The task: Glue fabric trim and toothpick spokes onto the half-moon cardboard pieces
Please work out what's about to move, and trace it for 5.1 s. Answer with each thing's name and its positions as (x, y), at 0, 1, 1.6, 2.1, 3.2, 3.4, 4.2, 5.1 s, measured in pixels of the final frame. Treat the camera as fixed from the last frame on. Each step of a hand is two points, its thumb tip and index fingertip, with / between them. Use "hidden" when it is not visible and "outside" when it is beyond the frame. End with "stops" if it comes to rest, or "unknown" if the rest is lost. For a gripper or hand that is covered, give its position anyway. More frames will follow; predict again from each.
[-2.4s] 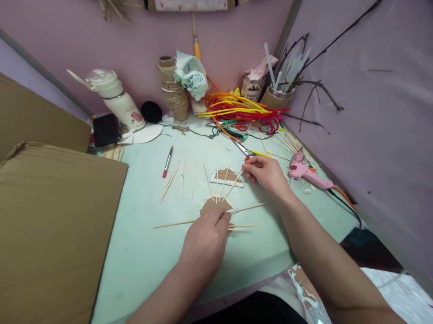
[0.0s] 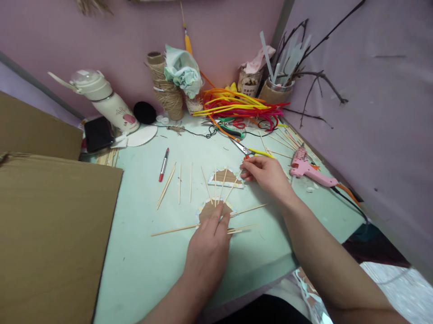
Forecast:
thin wooden stick: (235, 231) (255, 190) (239, 191) (238, 191) (240, 189) (240, 190) (242, 193) (242, 193)
thin wooden stick: (231, 229) (232, 234) (235, 230) (236, 232) (235, 231) (235, 231) (235, 233) (251, 196)
left hand: (219, 228)/(229, 212) (239, 235)/(246, 255) (237, 234)/(245, 232) (230, 231)/(234, 215) (230, 230)/(234, 214) (229, 230)/(234, 215) (232, 230)/(237, 218) (228, 226)/(231, 210)
right hand: (244, 164)/(241, 166) (258, 173)/(260, 171) (243, 173)/(248, 171) (244, 174)/(247, 174) (257, 178)/(254, 179) (255, 181)/(252, 181) (261, 180)/(260, 179) (268, 181)/(268, 184)

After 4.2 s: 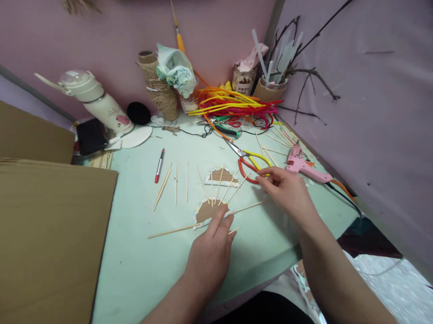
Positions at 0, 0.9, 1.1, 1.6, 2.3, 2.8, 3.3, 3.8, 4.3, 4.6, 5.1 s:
thin wooden stick: (232, 232) (247, 195) (245, 195) (244, 192) (243, 192) (244, 191) (247, 196) stops
left hand: (229, 229)/(234, 217) (225, 225)/(227, 209) stops
right hand: (257, 178)/(256, 178) (264, 179)/(264, 182) (259, 181)/(259, 184) (258, 179)/(256, 178) (263, 185)/(262, 189) (267, 180)/(260, 178) (263, 182)/(259, 186) (264, 185)/(263, 190) (267, 188)/(265, 193) (264, 186)/(261, 191) (260, 183)/(256, 186)

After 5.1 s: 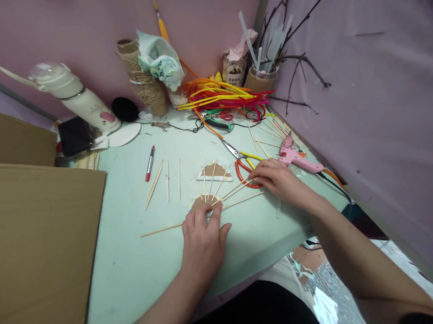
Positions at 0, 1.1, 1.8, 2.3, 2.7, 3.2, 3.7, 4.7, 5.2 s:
thin wooden stick: (233, 190) (227, 195) (226, 189) (226, 188) (228, 184) stops
left hand: (222, 221)/(219, 203) (209, 217)/(211, 203) (208, 217)/(213, 200) (205, 218)/(214, 200) (205, 220)/(215, 201) (207, 218)/(215, 201) (204, 219)/(213, 201) (205, 218)/(214, 200) (208, 219)/(218, 203)
right hand: (252, 176)/(249, 180) (234, 184)/(235, 189) (233, 172)/(234, 178) (230, 176)/(232, 180) (238, 166)/(235, 169) (251, 166)/(247, 168) (249, 165)/(240, 169) (260, 166)/(249, 169) (265, 179)/(252, 180)

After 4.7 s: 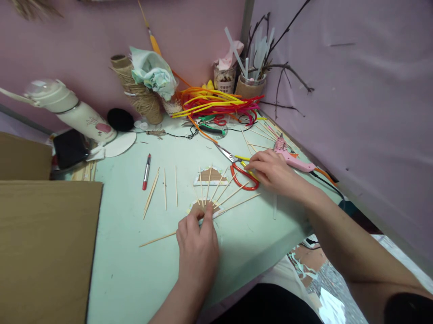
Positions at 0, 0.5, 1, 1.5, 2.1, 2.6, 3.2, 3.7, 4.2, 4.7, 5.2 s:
right hand: (254, 169)/(245, 172) (260, 181)/(248, 183) (261, 182)/(250, 185) (262, 181)/(249, 183) (261, 182)/(249, 185) (263, 182)/(251, 186) (261, 182)/(250, 184) (262, 183)/(252, 185) (262, 182)/(251, 183) (263, 170)/(248, 170) (251, 165)/(236, 165)

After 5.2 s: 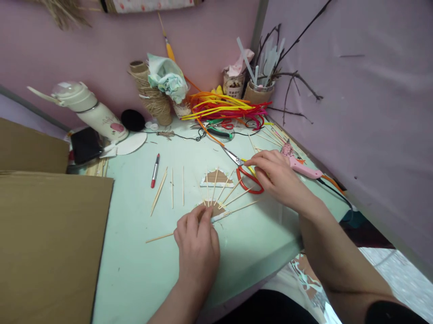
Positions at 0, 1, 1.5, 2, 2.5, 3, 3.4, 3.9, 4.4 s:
pink hot glue gun: (296, 165) (292, 164) (304, 171) (301, 180) (297, 192) (291, 207) (262, 212) (253, 210) (253, 210)
thin wooden stick: (239, 196) (239, 196) (239, 196) (239, 196) (244, 193) (198, 201) (206, 227) stops
left hand: (205, 223)/(213, 208) (205, 222)/(216, 212) (203, 219)/(212, 211) (231, 199)/(232, 202) (235, 193)/(233, 199) (201, 204)/(200, 209) (203, 217)/(206, 222) stops
right hand: (258, 168)/(244, 168) (289, 173)/(293, 159) (302, 176)/(302, 171) unknown

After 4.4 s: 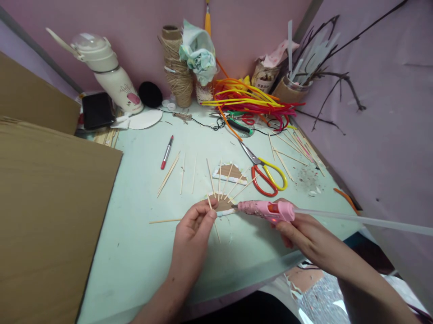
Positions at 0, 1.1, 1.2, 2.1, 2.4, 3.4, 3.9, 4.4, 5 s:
pink hot glue gun: (269, 211) (288, 207) (296, 208) (340, 221) (340, 221) (344, 195) (310, 176) (326, 180) (326, 180)
thin wooden stick: (213, 217) (216, 219) (226, 202) (257, 193) (256, 193) (260, 192) (261, 194) (256, 195) (250, 195)
left hand: (214, 209)/(215, 215) (218, 210)/(216, 216) (229, 207)/(226, 213) (250, 194)/(250, 197) (250, 193)/(248, 196) (248, 190)/(247, 195) (249, 187)/(246, 195) (232, 208)/(234, 203) (232, 209)/(234, 200)
right hand: (273, 219)/(288, 244) (291, 218)/(303, 244) (298, 219)/(308, 246) (342, 230)/(339, 251) (343, 231)/(344, 255) (336, 200)/(331, 194) (313, 183)/(313, 174) (286, 187)/(274, 188) (273, 185)/(266, 192)

